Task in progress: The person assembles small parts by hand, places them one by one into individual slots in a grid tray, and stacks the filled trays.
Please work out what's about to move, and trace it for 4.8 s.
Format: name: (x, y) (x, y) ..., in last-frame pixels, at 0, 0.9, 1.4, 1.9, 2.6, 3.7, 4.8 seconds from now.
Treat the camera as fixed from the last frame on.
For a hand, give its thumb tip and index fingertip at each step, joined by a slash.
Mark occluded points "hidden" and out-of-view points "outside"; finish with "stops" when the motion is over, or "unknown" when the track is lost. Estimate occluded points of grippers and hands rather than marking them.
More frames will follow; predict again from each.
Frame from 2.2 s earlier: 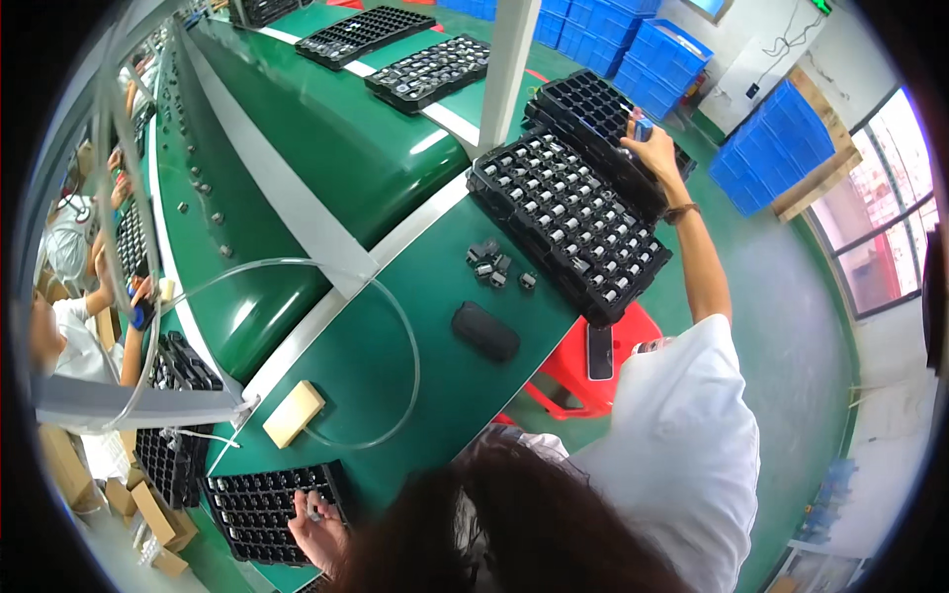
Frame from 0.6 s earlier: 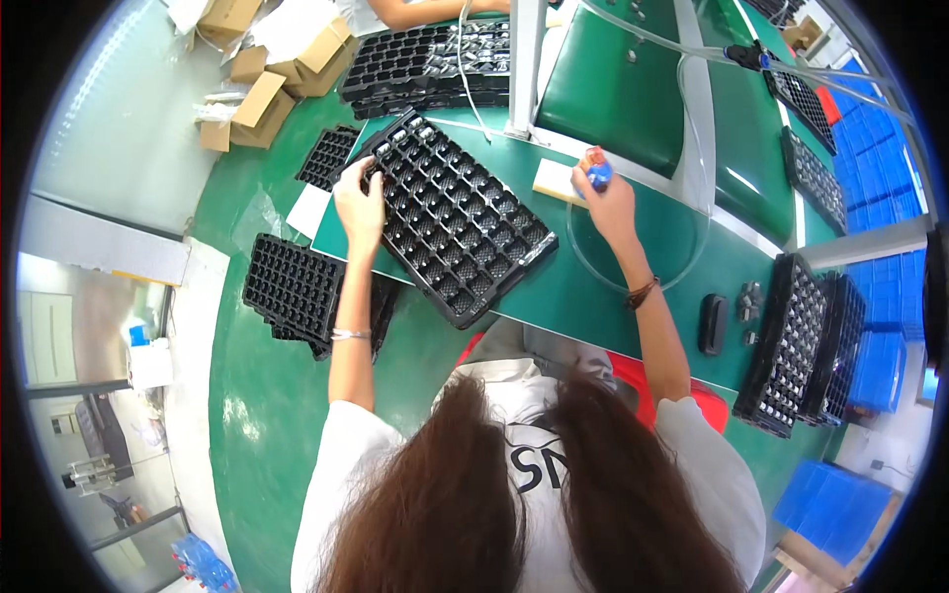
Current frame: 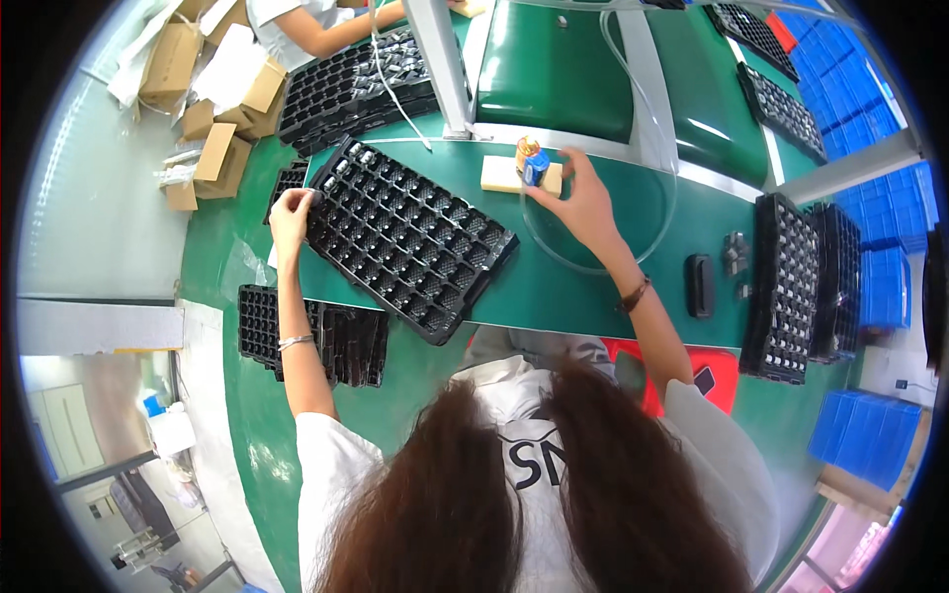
blue and amber handheld device: (532, 163) (542, 134) (587, 66) (534, 207) (557, 162) (534, 159) (574, 84)
small grey metal part: hidden (460, 214) (448, 230) (467, 231) hidden hidden hidden
small grey metal part: hidden hidden hidden hidden hidden (367, 153) (457, 212)
left hand: (306, 197)/(305, 197) (445, 223)/(461, 206) (473, 226)/(490, 213) (491, 228)/(495, 212) (397, 190)/(388, 176) (368, 158)/(363, 144) (436, 208)/(445, 192)
right hand: (528, 193)/(558, 157) (523, 132)/(538, 121) (570, 65)/(586, 54) (523, 198)/(513, 186) (537, 161)/(542, 162) (523, 180)/(541, 152) (552, 93)/(564, 87)

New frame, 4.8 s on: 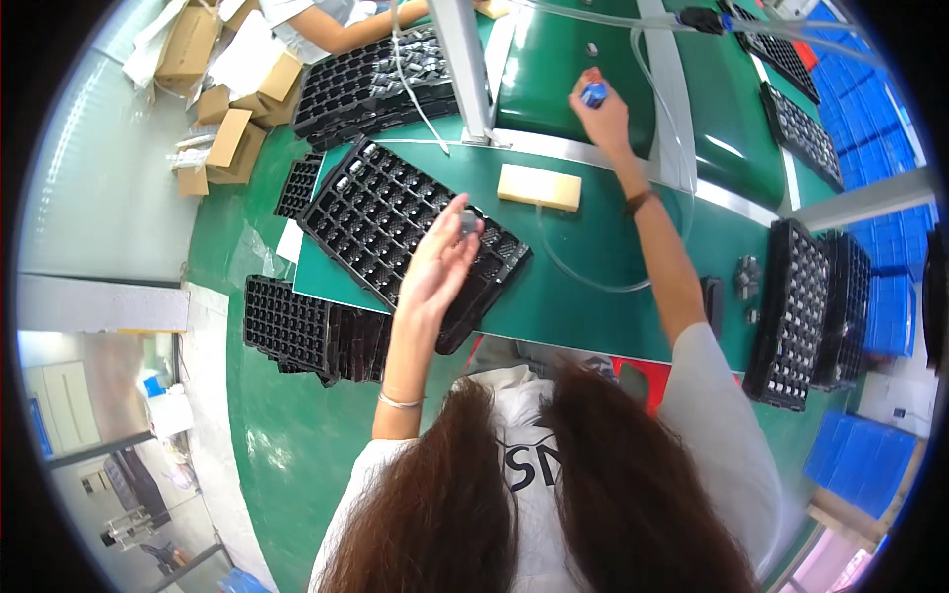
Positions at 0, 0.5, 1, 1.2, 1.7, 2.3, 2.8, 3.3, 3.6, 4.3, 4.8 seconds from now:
blue and amber handheld device: (593, 93) (606, 71) (569, 224) (563, 230) (561, 175) (541, 173) (590, 87) (604, 72) (561, 183) (543, 216) (554, 186)
small grey metal part: (469, 224) (480, 215) (521, 246) (515, 252) hidden hidden hidden hidden (588, 57) stops
small grey metal part: (356, 166) (356, 166) (356, 166) (356, 166) (345, 174) (398, 201) (453, 229) (490, 209) (501, 217) (503, 239) hidden
left hand: (447, 216)/(457, 200) (484, 218)/(491, 197) (528, 248)/(517, 214) (529, 255)/(517, 220) (363, 169)/(348, 158) (341, 154)/(343, 154) (436, 225)/(451, 212) (482, 208)/(495, 194) (498, 222)/(501, 202) (514, 245)/(505, 213) (377, 158)/(366, 148)
right hand: (570, 102)/(582, 96) (587, 75)/(604, 70) (560, 213)/(545, 205) (552, 227)/(538, 211) (543, 178)/(555, 169) (540, 211)/(568, 174) (568, 91)/(584, 91) (585, 71)/(605, 65) (560, 164)/(546, 163) (536, 211)/(521, 206) (536, 187)/(549, 173)

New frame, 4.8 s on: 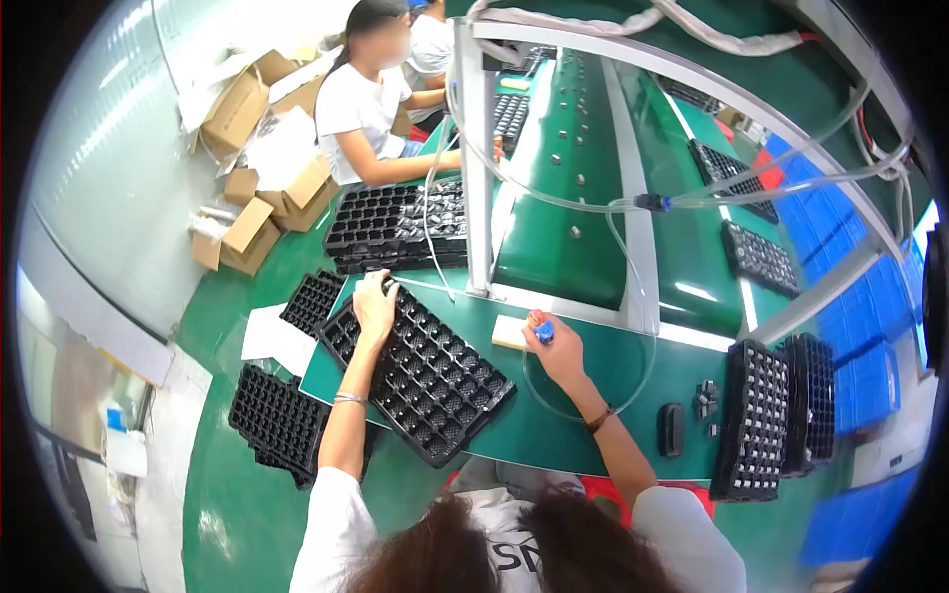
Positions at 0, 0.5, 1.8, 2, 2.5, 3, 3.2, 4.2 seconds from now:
blue and amber handheld device: (541, 328) (535, 321) (535, 322) (536, 318) (593, 232) (547, 352) (548, 360) (547, 324)
small grey metal part: hidden (373, 268) (519, 376) (518, 374) (511, 363) (510, 360) (515, 369) hidden
left hand: (397, 285)/(389, 274) (385, 265)/(382, 263) (491, 379)/(505, 374) (491, 377)/(504, 370) (504, 372)/(512, 358) (510, 366)/(513, 352) (514, 376)/(517, 361) (366, 308)/(356, 296)
right hand: (527, 328)/(538, 317) (540, 350)/(568, 316) (524, 329)/(539, 311) (527, 322)/(539, 305) (579, 235)/(593, 226) (538, 345)/(531, 332) (536, 359)/(529, 347) (533, 325)/(542, 318)

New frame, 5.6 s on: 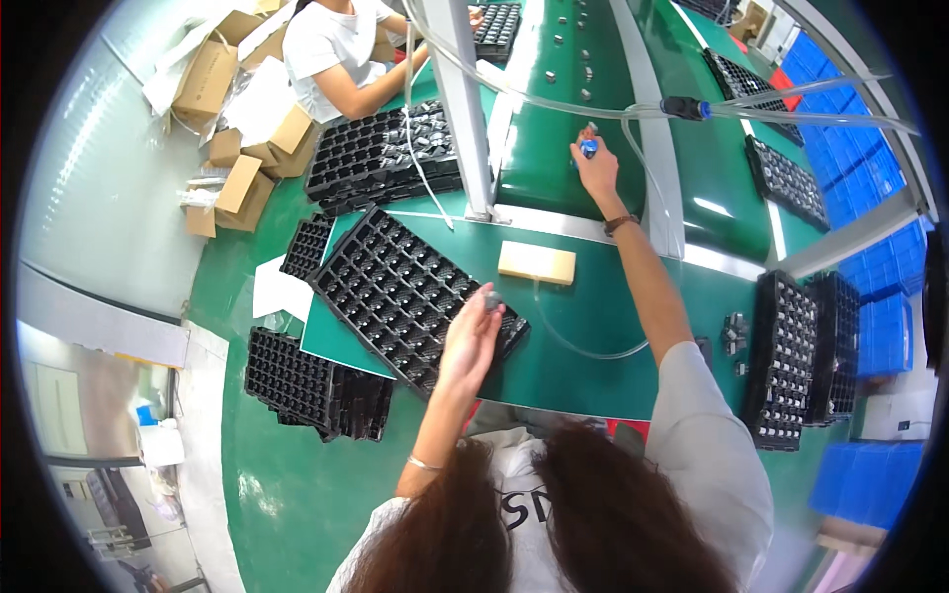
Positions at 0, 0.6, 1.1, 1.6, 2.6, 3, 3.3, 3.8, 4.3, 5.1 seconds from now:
blue and amber handheld device: (589, 145) (558, 289) (545, 312) (548, 245) (545, 248) (549, 246) (590, 151) (595, 142) (725, 473) (742, 461)
nearly empty black grid tray: (411, 299) (411, 299) (411, 299) (419, 308) (241, 404) (274, 383) stops
small grey metal part: (491, 302) (524, 301) (515, 324) hidden hidden hidden hidden hidden hidden hidden
left hand: (478, 297)/(489, 286) (518, 307)/(522, 289) (514, 335)/(504, 304) (401, 357)/(354, 351) (250, 438)/(246, 436) (270, 409)/(265, 412) (285, 410)/(274, 413) (259, 386)/(242, 389) (458, 317)/(445, 289) (744, 393)/(717, 405)
right hand: (572, 146)/(587, 141) (550, 279)/(540, 272) (535, 308)/(529, 302) (526, 261)/(550, 235) (525, 269)/(551, 234) (534, 258)/(546, 237) (565, 156)/(580, 149) (581, 145)/(592, 141) (757, 455)/(741, 440) (768, 437)/(755, 442)

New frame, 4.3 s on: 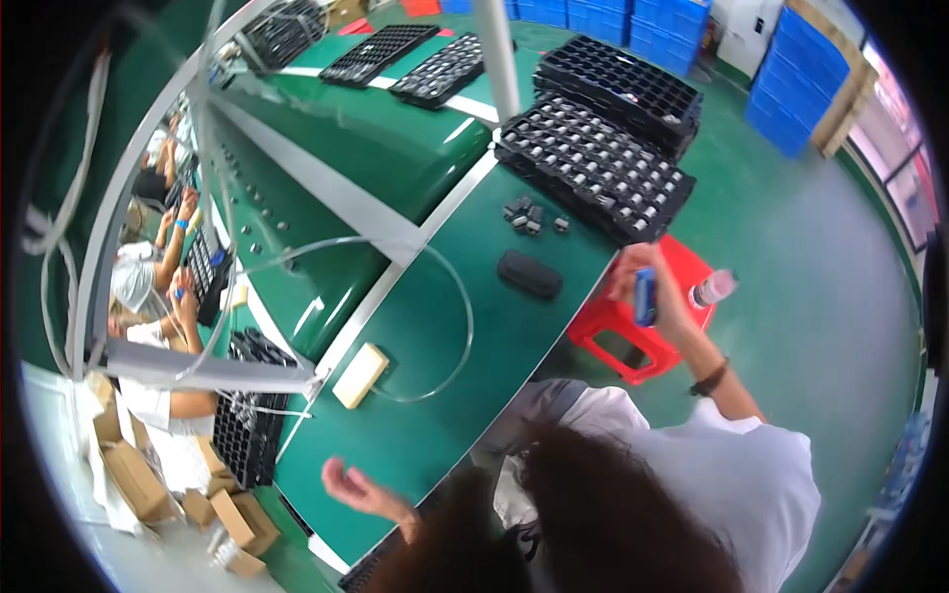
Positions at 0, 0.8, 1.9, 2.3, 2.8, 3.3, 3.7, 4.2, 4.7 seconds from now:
blue and amber handheld device: (644, 295) (665, 249) hidden hidden hidden hidden (371, 415) (324, 495) (352, 490)
stack of black trays filled with parts: (593, 168) (585, 174) (602, 195) (603, 188) (547, 235) (370, 472) (338, 487) stops
small grey metal part: hidden hidden hidden hidden hidden hidden (370, 454) (306, 528) (329, 483)
small grey metal part: hidden hidden hidden hidden hidden hidden (390, 457) (388, 478) (388, 478)
left hand: (353, 473)/(330, 468) (582, 229)/(593, 255) (606, 226)/(558, 219) (607, 224)/(554, 209) (568, 312)/(493, 294) (414, 517)/(372, 524) (365, 523)/(347, 526) (367, 512)/(358, 512) (388, 464)/(382, 461)
right hand: (642, 248)/(618, 261) (653, 209)/(653, 226) (659, 176)/(643, 188) (675, 199)/(663, 193) (649, 222)/(632, 200) (409, 415)/(396, 404) (350, 452)/(350, 447) (330, 505)/(295, 479) (408, 587)/outside

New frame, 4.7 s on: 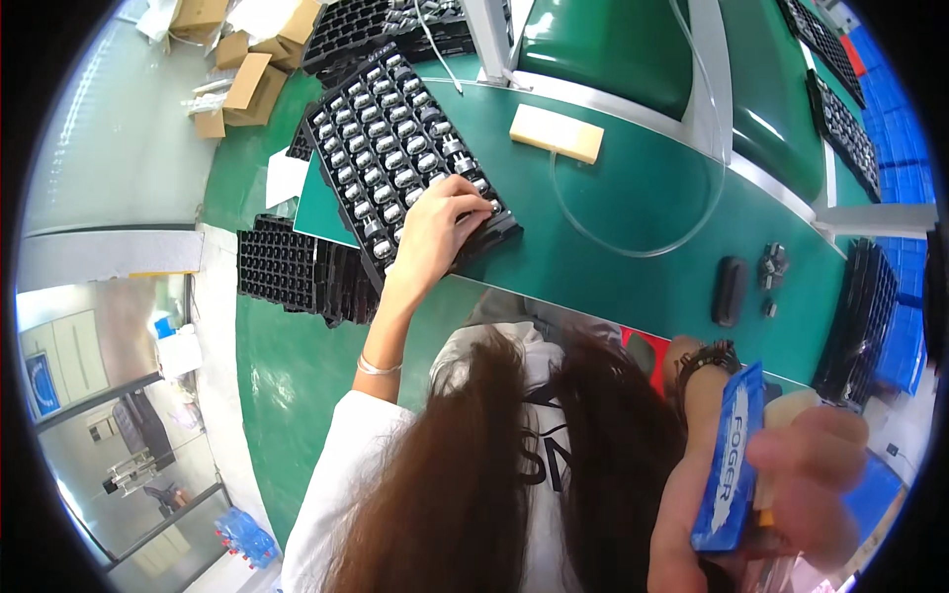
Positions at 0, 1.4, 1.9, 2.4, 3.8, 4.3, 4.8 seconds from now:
blue and amber handheld device: (744, 463) (607, 221) (582, 201) (568, 110) (573, 111) (561, 115) (570, 112)
small grey metal part: (492, 206) (541, 221) (513, 210) hidden hidden hidden hidden
left hand: (485, 215)/(485, 205) (564, 238)/(572, 209) (544, 234)/(540, 194) (444, 225)/(450, 205) (468, 221)/(466, 213) (460, 225)/(457, 219) (429, 203)/(441, 200)

